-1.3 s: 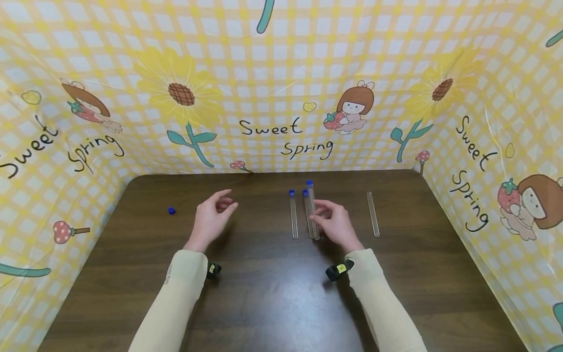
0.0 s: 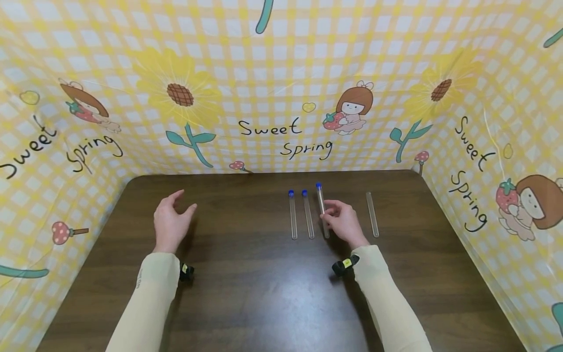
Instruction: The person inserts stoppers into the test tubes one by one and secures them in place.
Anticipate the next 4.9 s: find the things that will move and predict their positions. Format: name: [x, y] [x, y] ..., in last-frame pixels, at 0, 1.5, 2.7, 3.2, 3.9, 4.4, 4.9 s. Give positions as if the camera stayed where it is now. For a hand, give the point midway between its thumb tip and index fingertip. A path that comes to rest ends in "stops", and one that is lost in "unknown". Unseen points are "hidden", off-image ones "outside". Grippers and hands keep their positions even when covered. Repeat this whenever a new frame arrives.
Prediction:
small blue stopper: hidden [171, 211] [173, 213] [174, 208] [190, 205] [198, 204] [205, 205]
left hand: [182, 197] [165, 209] [168, 212] [169, 207] [184, 206] [193, 204] [200, 205]
right hand: [312, 209] [313, 209] [313, 211] [312, 211] [318, 207] [325, 201] [331, 199]

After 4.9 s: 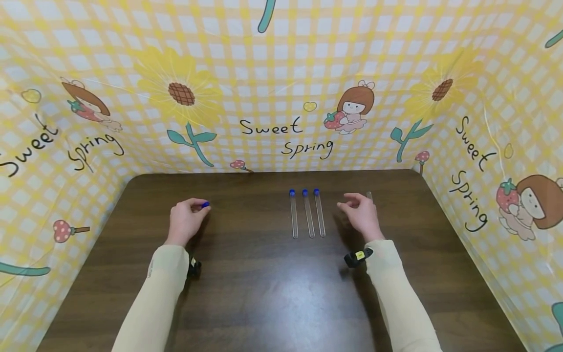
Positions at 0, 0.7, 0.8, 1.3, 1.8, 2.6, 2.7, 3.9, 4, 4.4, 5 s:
small blue stopper: [206, 204] [215, 205] [217, 205] [222, 205] [226, 206] [230, 208] [230, 208] [233, 206] [234, 206] [236, 205] [239, 204]
clear test tube: [370, 197] [370, 197] [370, 197] [370, 197] [370, 197] [372, 213] [372, 213] [370, 211] [370, 211] [367, 210] [362, 208]
left hand: [200, 204] [210, 205] [212, 205] [217, 204] [221, 205] [226, 206] [226, 206] [228, 206] [228, 206] [230, 205] [233, 204]
right hand: [332, 199] [341, 198] [343, 198] [351, 199] [356, 203] [361, 208] [360, 208] [357, 207] [356, 207] [352, 205] [347, 201]

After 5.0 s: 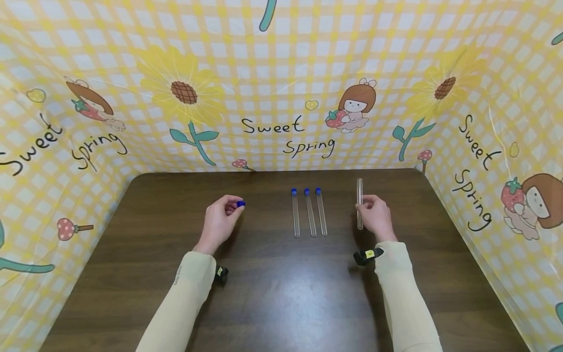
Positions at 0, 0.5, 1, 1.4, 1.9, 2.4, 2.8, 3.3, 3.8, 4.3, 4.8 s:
small blue stopper: [240, 203] [242, 203] [246, 201] [248, 198] [252, 197] [256, 195] [257, 194] [264, 194] [270, 193] [275, 196] [277, 198]
clear test tube: [360, 204] [350, 204] [336, 205] [327, 207] [319, 209] [309, 214] [304, 215] [298, 220] [293, 222] [289, 226] [289, 226]
left hand: [235, 203] [237, 203] [240, 200] [242, 197] [247, 196] [251, 195] [252, 193] [259, 193] [264, 191] [267, 192] [268, 194]
right hand: [349, 201] [339, 200] [325, 203] [315, 204] [307, 206] [298, 212] [293, 214] [288, 218] [284, 222] [279, 225] [279, 226]

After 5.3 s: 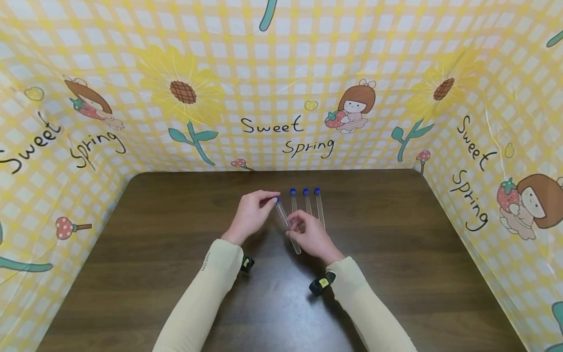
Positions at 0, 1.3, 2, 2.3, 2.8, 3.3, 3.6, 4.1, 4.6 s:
small blue stopper: [277, 199] [278, 195] [278, 190] [278, 191] [279, 192] [281, 189] [284, 187] [297, 182] [311, 181]
clear test tube: [289, 227] [288, 224] [289, 219] [288, 219] [288, 220] [290, 218] [294, 215] [303, 211] [316, 209]
left hand: [269, 197] [277, 196] [276, 190] [275, 191] [277, 191] [278, 189] [272, 186] [269, 189] [264, 191]
right hand: [278, 226] [278, 223] [278, 217] [276, 218] [277, 218] [279, 215] [282, 214] [291, 210] [304, 207]

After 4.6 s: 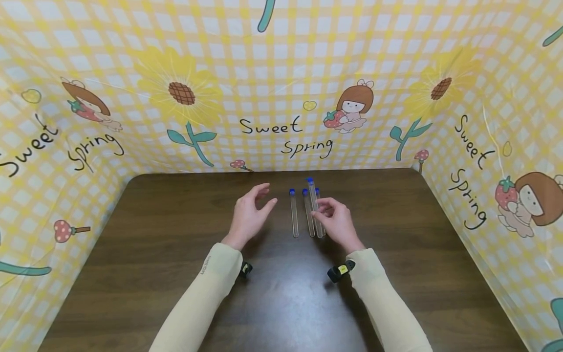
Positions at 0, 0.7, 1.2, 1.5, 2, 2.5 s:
small blue stopper: [311, 181] [320, 183] [326, 189] [328, 193] [330, 191] [331, 191]
clear test tube: [316, 209] [325, 210] [331, 213] [333, 215] [336, 212] [337, 211]
right hand: [304, 208] [315, 207] [322, 208] [322, 210] [325, 209] [327, 208]

